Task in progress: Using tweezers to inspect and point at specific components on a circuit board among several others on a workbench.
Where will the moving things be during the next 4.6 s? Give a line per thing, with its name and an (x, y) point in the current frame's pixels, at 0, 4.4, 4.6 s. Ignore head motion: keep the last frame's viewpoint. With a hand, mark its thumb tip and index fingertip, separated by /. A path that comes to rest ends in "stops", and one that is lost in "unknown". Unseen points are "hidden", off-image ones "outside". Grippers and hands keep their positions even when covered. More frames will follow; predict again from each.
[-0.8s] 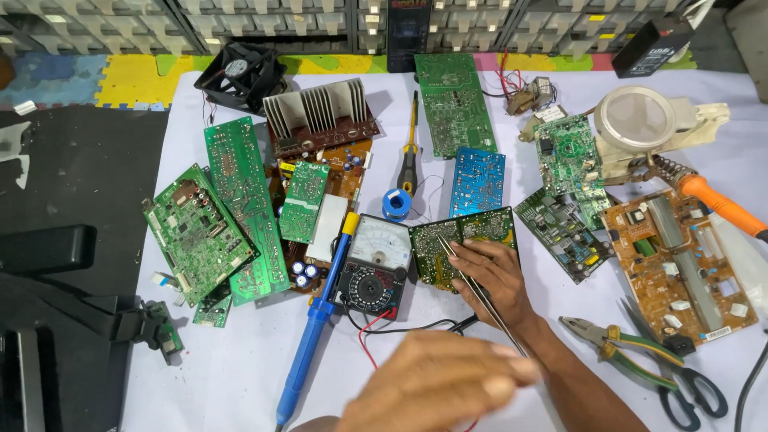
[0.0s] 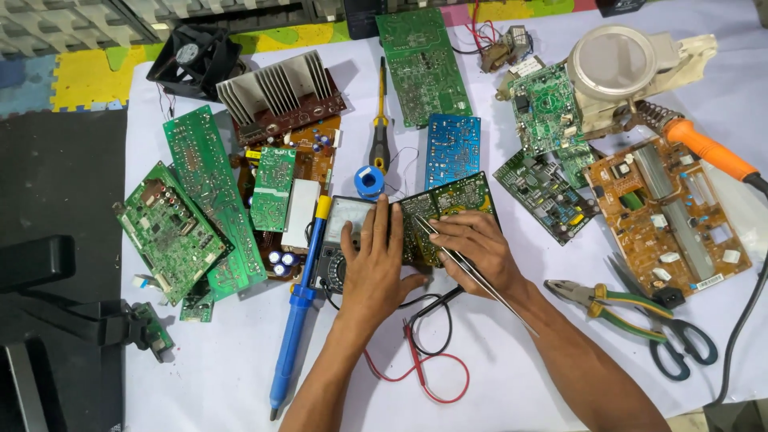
dark green and yellow circuit board: (450, 220) (425, 220) (425, 219)

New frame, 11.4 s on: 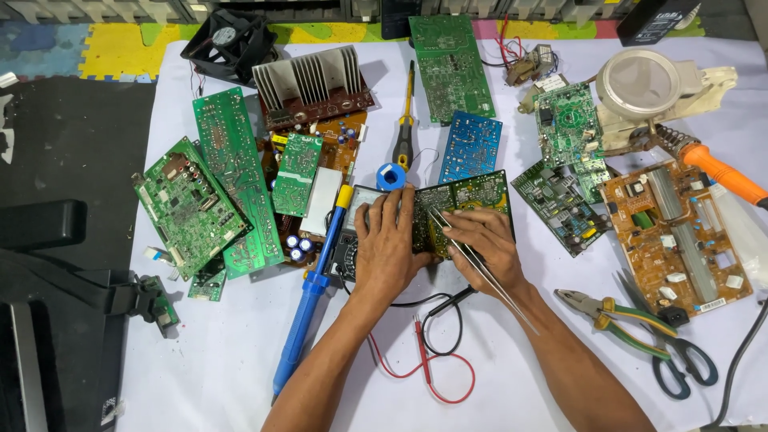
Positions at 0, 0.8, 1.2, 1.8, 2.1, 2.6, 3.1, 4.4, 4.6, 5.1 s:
long metal tweezers: (484, 271) (481, 267) (483, 268) (503, 263) (503, 267) (511, 260) (509, 257) (503, 263) (504, 265) (509, 265)
left hand: (431, 261)/(410, 187) (434, 260)/(410, 186) (433, 261)/(410, 187) (436, 260)/(409, 186) (437, 259)/(408, 186) (435, 259)/(409, 185) (438, 266)/(412, 182) (433, 259)/(430, 192) (429, 258)/(428, 192) (428, 253)/(429, 184)
right hand: (446, 243)/(441, 229) (448, 242)/(444, 226) (448, 243)/(443, 227) (469, 230)/(469, 215) (468, 233)/(464, 220) (484, 221)/(488, 204) (480, 222)/(483, 204) (473, 225)/(475, 207) stops

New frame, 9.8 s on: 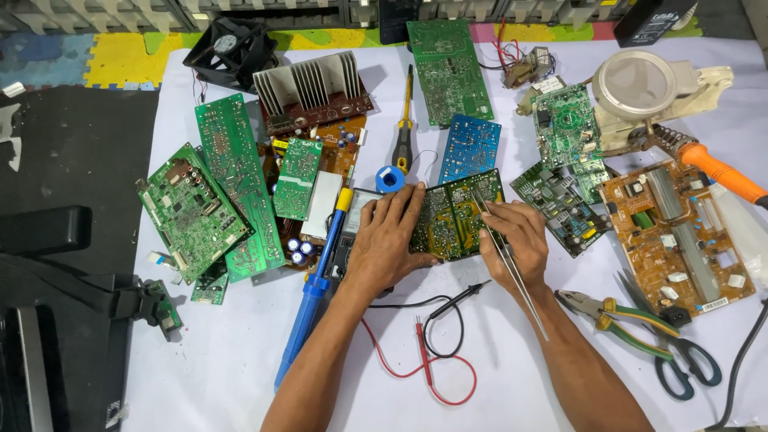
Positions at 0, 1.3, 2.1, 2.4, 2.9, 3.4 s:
long metal tweezers: (511, 266) (484, 277) (477, 271) stops
right hand: (481, 227)/(483, 215) (447, 248)/(443, 235) (440, 245)/(442, 220) stops

